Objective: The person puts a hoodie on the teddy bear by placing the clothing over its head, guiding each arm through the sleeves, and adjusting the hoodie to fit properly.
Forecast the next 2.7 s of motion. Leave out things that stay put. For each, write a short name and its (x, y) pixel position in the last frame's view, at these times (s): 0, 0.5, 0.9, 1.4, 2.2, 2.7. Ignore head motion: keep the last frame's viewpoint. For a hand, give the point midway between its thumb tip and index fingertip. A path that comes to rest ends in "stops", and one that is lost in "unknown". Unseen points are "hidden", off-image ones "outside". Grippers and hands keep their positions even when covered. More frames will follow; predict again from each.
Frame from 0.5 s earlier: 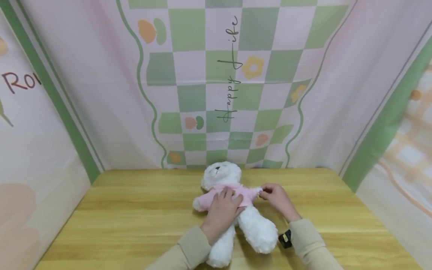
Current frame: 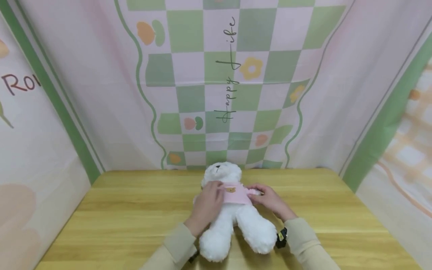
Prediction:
left hand: (234, 188) (216, 196) (213, 194) (216, 198) (214, 196) (208, 193)

